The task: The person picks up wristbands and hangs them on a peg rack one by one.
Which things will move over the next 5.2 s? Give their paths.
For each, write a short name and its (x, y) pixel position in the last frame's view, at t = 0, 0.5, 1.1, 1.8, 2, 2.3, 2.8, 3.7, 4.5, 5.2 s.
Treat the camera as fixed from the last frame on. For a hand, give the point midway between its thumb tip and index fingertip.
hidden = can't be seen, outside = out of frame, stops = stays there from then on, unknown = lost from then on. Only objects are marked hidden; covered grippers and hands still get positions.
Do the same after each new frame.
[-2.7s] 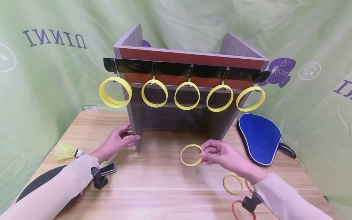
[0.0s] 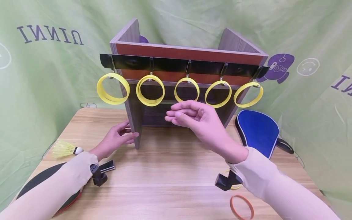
yellow wristband: (234, 185) (234, 185) (234, 185) (231, 179) (231, 179) (232, 179) (225, 176) (193, 138) (191, 94) (186, 93)
right hand: (173, 113) (198, 140) (226, 159) (231, 175) (232, 174) (232, 172) (229, 171) (206, 139) (202, 100) (195, 102)

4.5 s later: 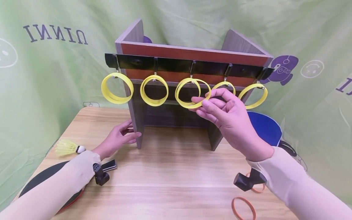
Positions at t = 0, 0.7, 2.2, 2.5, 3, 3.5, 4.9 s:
orange wristband: (244, 209) (244, 209) (244, 209) (244, 209) (244, 209) (245, 209) (227, 183)
right hand: (206, 101) (198, 103) (222, 148) (229, 174) (240, 195) (241, 203) (235, 179)

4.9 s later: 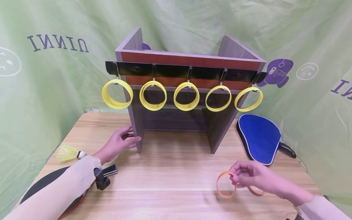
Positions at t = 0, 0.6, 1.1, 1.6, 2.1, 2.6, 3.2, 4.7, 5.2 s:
orange wristband: (227, 185) (220, 138) (222, 102) (222, 96) (219, 99) stops
right hand: (234, 180) (233, 137) (236, 106) (234, 102) (228, 107) (229, 115) (249, 153) (263, 185) unknown

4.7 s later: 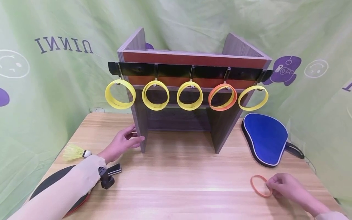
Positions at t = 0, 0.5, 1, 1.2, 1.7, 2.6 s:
orange wristband: (261, 186) (260, 184) (258, 181) (254, 173) (261, 131) hidden

